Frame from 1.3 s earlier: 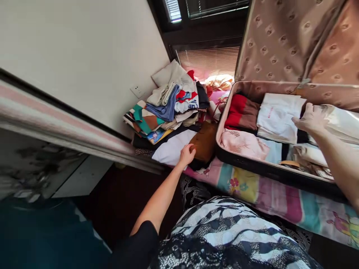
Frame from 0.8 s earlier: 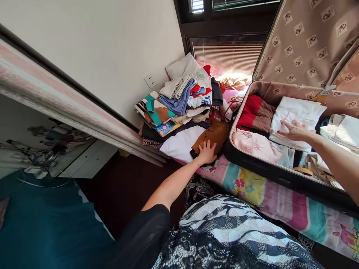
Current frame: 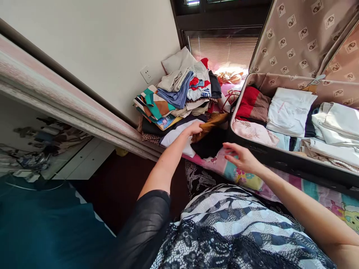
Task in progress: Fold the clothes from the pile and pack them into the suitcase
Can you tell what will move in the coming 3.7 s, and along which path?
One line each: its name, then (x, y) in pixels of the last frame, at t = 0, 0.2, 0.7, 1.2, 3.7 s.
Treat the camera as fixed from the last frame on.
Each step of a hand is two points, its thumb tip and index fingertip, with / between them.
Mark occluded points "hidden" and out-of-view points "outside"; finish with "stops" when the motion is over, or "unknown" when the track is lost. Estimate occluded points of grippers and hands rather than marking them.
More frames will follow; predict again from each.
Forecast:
mustard yellow garment: (212, 123) (205, 124) (205, 139) (328, 98) (345, 119)
left hand: (202, 133)/(208, 129) (195, 131)/(204, 126) (186, 158)/(207, 149) (274, 131)/(306, 128) (212, 146)/(208, 140)
right hand: (225, 156)/(221, 146) (215, 159)/(214, 154) (202, 137)/(200, 137) (339, 111)/(338, 108) (277, 166)/(278, 150)

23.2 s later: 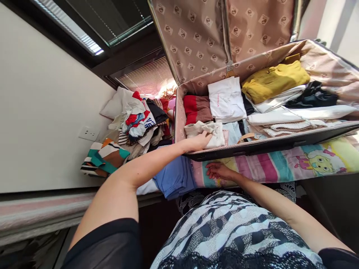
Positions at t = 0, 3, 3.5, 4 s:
cream folded garment: (205, 133) hidden (270, 104) (270, 104)
right hand: (206, 169)/(207, 169) outside/(336, 147) (216, 190)/(216, 186) (175, 177)/(177, 169)

